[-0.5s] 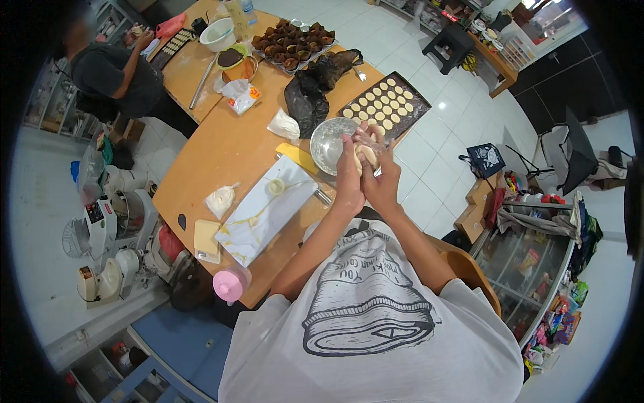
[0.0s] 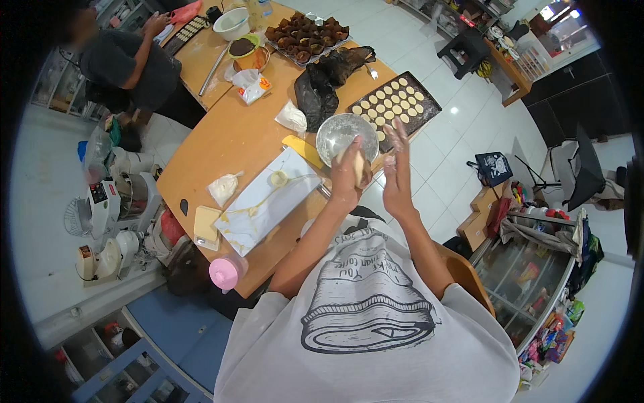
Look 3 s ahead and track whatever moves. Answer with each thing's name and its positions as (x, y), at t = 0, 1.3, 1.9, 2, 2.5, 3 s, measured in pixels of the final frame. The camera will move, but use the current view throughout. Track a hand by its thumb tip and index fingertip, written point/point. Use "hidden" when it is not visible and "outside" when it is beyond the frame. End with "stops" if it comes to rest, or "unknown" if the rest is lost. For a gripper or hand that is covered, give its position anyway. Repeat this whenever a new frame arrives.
lump of pale dough: (358, 165) (371, 152) (385, 135) (386, 128) (420, 117) (407, 126)
left hand: (353, 139)/(358, 151) (355, 134)/(373, 131) (366, 115)/(383, 113) (367, 111)/(388, 107) (398, 104)/(393, 94) (384, 114)/(398, 117)
right hand: (391, 156)/(392, 127) (371, 155)/(373, 138) (391, 119)/(383, 105) (387, 118)/(382, 106) (428, 89)/(413, 96) (410, 115)/(410, 84)

